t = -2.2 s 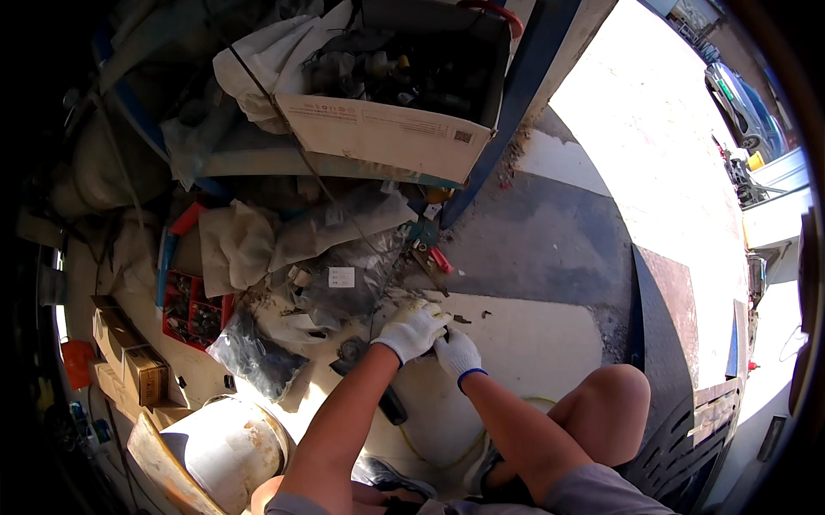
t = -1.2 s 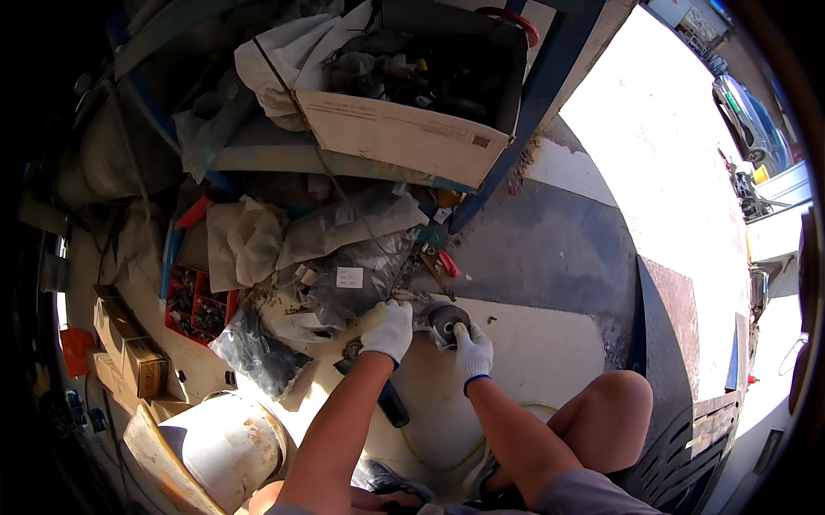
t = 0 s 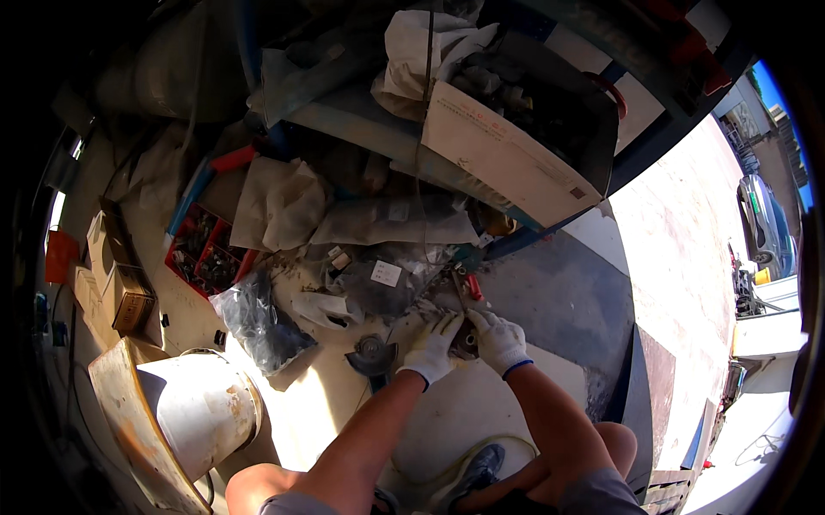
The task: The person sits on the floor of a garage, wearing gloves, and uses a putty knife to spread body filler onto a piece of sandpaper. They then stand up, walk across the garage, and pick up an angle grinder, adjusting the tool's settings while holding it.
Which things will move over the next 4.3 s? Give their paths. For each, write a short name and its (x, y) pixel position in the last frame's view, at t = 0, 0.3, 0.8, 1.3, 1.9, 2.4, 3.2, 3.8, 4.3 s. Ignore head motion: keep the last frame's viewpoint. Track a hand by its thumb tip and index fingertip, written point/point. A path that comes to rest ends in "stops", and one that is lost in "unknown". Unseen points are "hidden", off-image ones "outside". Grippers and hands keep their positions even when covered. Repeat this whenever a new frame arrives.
angle grinder: (376, 373) (376, 373) (376, 373) (380, 387) (381, 392) (384, 371) (439, 397) (429, 401) (422, 409)
brown abrasive disc: (467, 339) (464, 336) (443, 322) (375, 346) (375, 346) (397, 325) (467, 312) (462, 324) (453, 322)
left hand: (462, 360)/(459, 313) (459, 358)/(457, 315) (458, 370)/(446, 334) (423, 409)/(416, 405) (400, 378)/(380, 377) (409, 362)/(388, 345) (464, 375)/(449, 307) (459, 388)/(435, 301) (453, 388)/(433, 302)
right hand: (479, 336)/(473, 311) (478, 333)/(470, 313) (458, 320)/(460, 310) (384, 338)/(389, 322) (385, 340)/(396, 328) (413, 322)/(420, 313) (493, 313)/(493, 308) (490, 332)/(486, 325) (505, 326)/(495, 314)

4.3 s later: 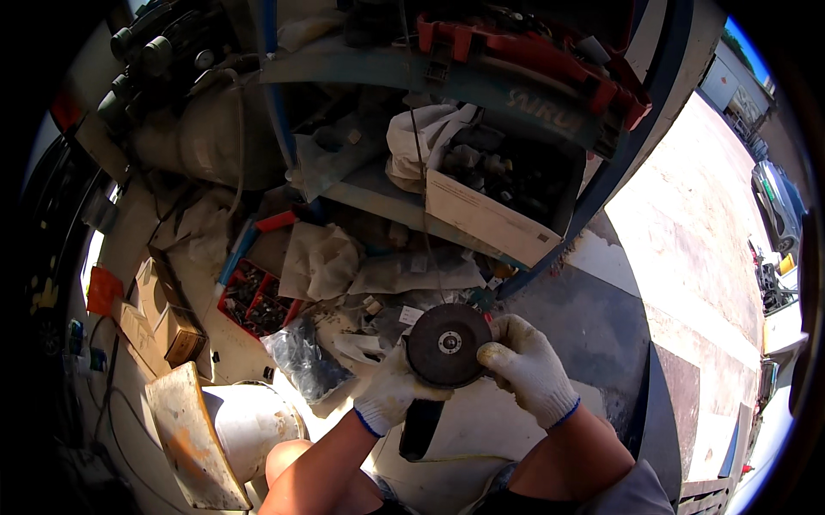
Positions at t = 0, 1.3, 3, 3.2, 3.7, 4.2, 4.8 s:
angle grinder: (427, 404) (441, 396) (441, 399) stops
left hand: (455, 396)/(441, 334) (460, 376)/(440, 336) (463, 380)/(443, 337) stops
right hand: (485, 344)/(483, 338) (510, 314)/(490, 306) (472, 347)/(466, 322) (472, 347)/(467, 321) (473, 347)/(474, 327) stops

